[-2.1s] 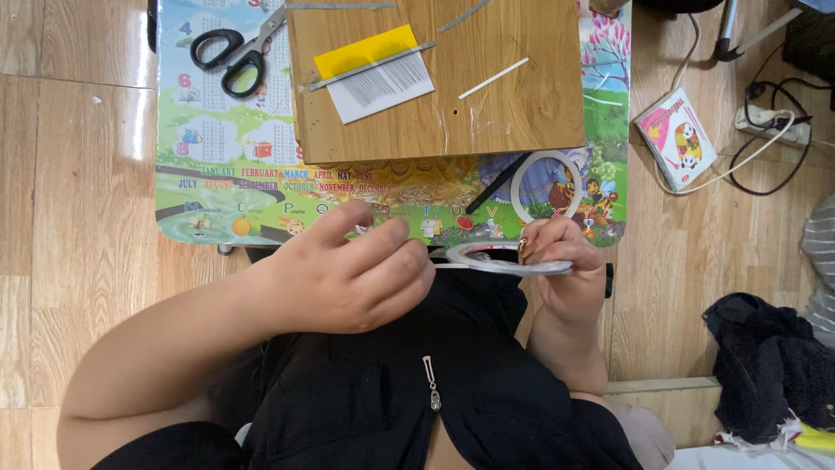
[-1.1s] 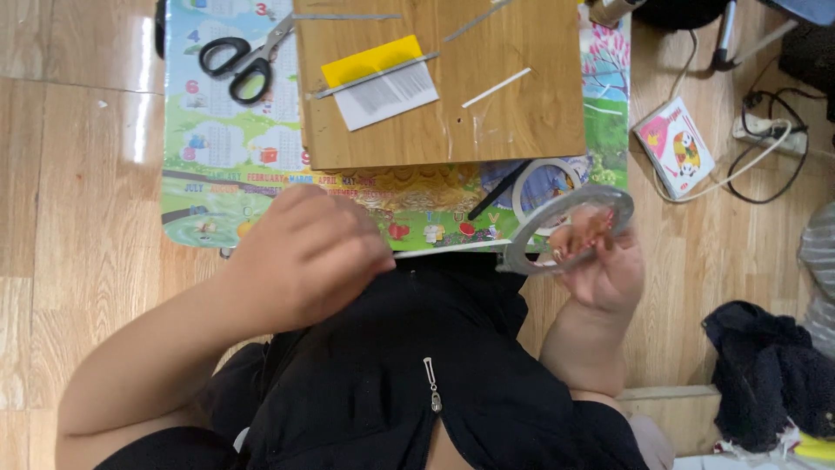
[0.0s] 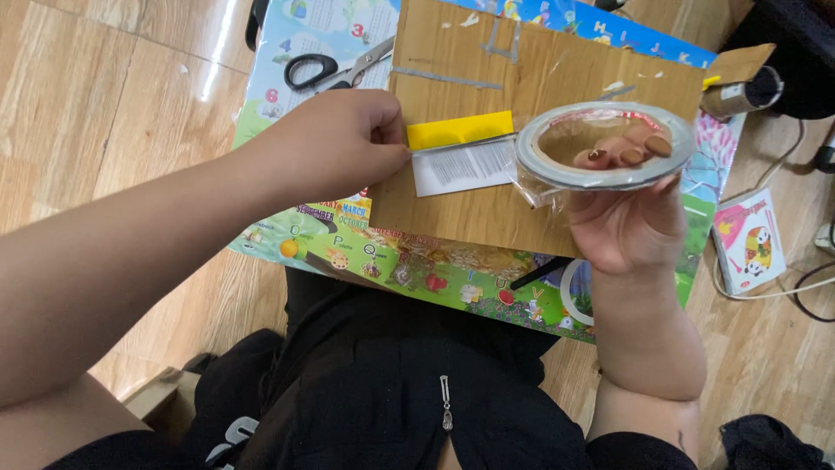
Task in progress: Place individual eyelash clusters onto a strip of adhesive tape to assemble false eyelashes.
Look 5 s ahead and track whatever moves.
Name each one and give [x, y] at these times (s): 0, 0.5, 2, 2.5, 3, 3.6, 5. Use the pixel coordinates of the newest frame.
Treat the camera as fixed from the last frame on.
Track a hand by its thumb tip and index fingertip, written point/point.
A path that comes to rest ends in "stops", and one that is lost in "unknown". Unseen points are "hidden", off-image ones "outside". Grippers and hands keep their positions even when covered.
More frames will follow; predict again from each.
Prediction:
roll of thin silver-grey tape: [604, 146] [598, 141] [597, 146] [593, 141] [592, 141] [592, 139] [574, 131]
left hand: [394, 152]/[385, 161] [388, 149]/[385, 160] [387, 151]/[385, 160] [390, 151]/[371, 146] [410, 143]/[375, 142] [414, 142]/[375, 143] [516, 166]/[513, 132]
right hand: [668, 180]/[663, 150] [648, 175]/[650, 149] [649, 179]/[648, 156] [645, 170]/[640, 146] [647, 171]/[640, 145] [644, 167]/[634, 142] [651, 133]/[627, 119]

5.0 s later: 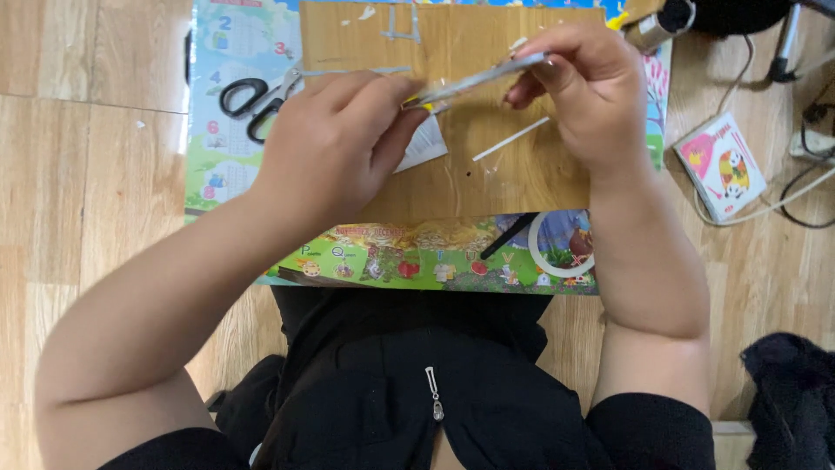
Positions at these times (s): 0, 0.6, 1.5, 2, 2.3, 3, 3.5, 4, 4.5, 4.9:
roll of thin silver-grey tape: [478, 80] [471, 69] [537, 125] [548, 120] [548, 121] [544, 126] [520, 102] [510, 98] [514, 96] [517, 109]
black tweezers: [508, 235] [516, 210] [304, 176] [312, 219] [284, 205] [267, 203] [448, 149] [419, 148] stops
left hand: [423, 121]/[411, 89] [494, 231]/[514, 216] [361, 170]/[360, 175] [347, 206]/[348, 195] [331, 184]/[331, 190] [325, 185]/[333, 194] [468, 119]/[468, 96] [447, 108]/[456, 90] stops
right hand: [542, 63]/[524, 57] [532, 51]/[524, 39] [577, 99]/[579, 97] [593, 94]/[590, 90] [592, 95]/[591, 95] [577, 101]/[587, 98] [552, 93]/[555, 77] [524, 109]/[519, 75] [513, 113]/[525, 67] [512, 124]/[521, 70]

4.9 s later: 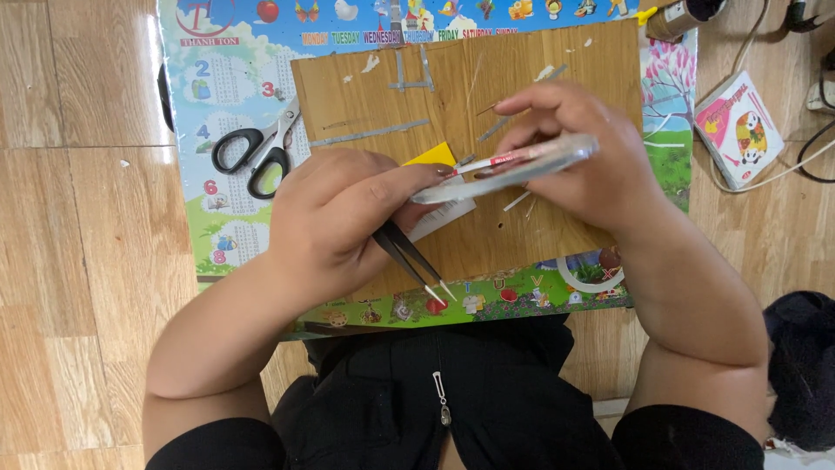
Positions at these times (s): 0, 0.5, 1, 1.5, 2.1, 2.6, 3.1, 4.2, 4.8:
black tweezers: [394, 239] [390, 246] [385, 243] [389, 243] [336, 193] [305, 166] [312, 172] stops
left hand: [420, 194]/[437, 177] [411, 196]/[438, 182] [406, 189]/[432, 181] [417, 196]/[434, 181] [405, 204]/[370, 113] [357, 202]/[326, 174] [374, 211]/[334, 179] [381, 207]/[333, 179] [387, 201]/[334, 169]
right hand: [499, 168]/[505, 111] [500, 200]/[488, 137] [482, 189]/[501, 145] [486, 176]/[502, 161] [490, 160]/[496, 155] [487, 162]/[497, 163] [489, 161]/[493, 165] [482, 166]/[490, 166] [483, 168]/[490, 167]

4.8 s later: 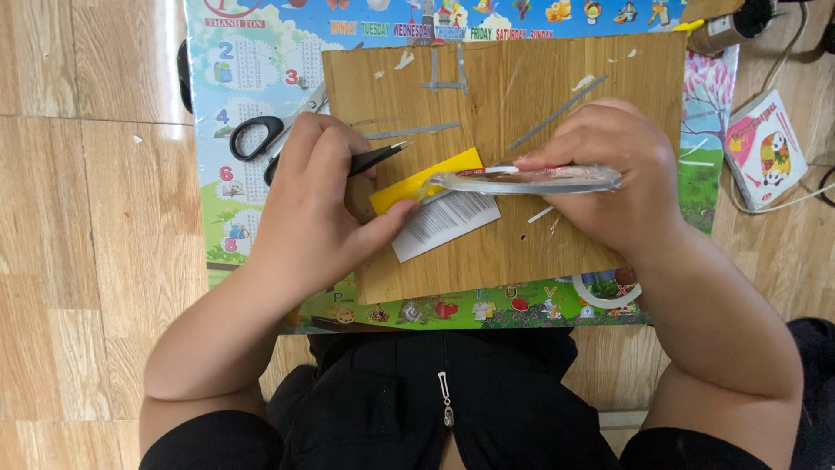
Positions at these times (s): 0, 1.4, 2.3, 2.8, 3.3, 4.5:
roll of thin silver-grey tape: [526, 180] [565, 182] [548, 218] [549, 222] stops
black tweezers: [339, 167] [348, 173] [184, 225] [237, 244] [307, 270] [354, 278]
left hand: [411, 198]/[361, 161] [395, 208]/[361, 168] [221, 237]/[221, 175] [285, 251]/[240, 208] [329, 275]/[322, 277] [386, 272]/[356, 285]
right hand: [511, 171]/[520, 170] [550, 171]/[554, 174] [541, 200]/[547, 198] stops

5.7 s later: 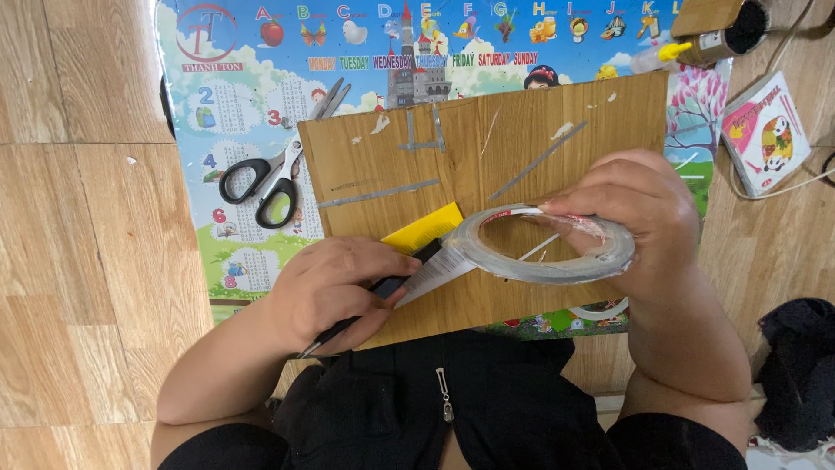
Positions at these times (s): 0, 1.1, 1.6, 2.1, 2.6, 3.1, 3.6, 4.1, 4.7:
roll of thin silver-grey tape: [544, 243] [541, 243] [539, 242] [540, 242] [538, 237] [544, 233] [552, 227] [560, 222] [566, 219]
black tweezers: [370, 296] [385, 291] [389, 288] [391, 286] [386, 286] [375, 290] [360, 297] [346, 302] [326, 314]
left hand: [393, 296]/[369, 310] [404, 287]/[394, 291] [414, 274]/[399, 282] [404, 277]/[388, 293] [398, 280]/[385, 298] [386, 289]/[375, 302] [373, 294]/[365, 304] [356, 303]/[351, 310] [342, 313]/[330, 323]
right hand: [540, 213]/[547, 210] [549, 216]/[547, 208] [545, 212]/[545, 208] [544, 211]/[547, 209] [544, 209]/[546, 205] [545, 203]/[548, 199] [544, 196]/[556, 196] [550, 190]/[560, 192] [547, 190]/[563, 190]

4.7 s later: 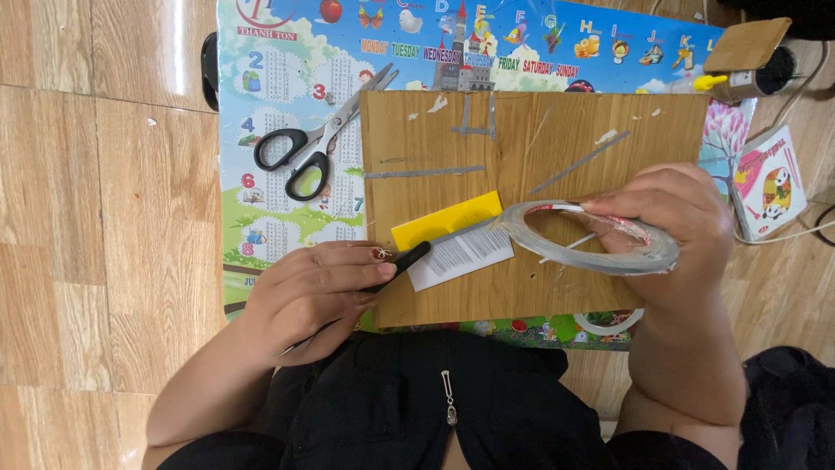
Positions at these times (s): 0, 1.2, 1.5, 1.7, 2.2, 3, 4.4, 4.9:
roll of thin silver-grey tape: [590, 238] [593, 239] [591, 239] [590, 238] [590, 237] [578, 239] [561, 238] [557, 238]
black tweezers: [357, 296] [319, 316] [321, 309] [325, 308] [343, 301] [371, 285] [411, 266] [424, 260]
left hand: [371, 299]/[362, 306] [335, 320]/[337, 319] [336, 311]/[334, 315] [341, 309]/[336, 318] [352, 302]/[346, 313] [374, 287]/[373, 298] [417, 270]/[414, 272] [435, 265]/[430, 268]
right hand: [575, 207]/[590, 209] [578, 209]/[591, 210] [577, 209]/[591, 210] [576, 209]/[590, 209] [581, 207]/[591, 209] [574, 207]/[585, 210] [560, 211]/[574, 209] [562, 211]/[571, 211]

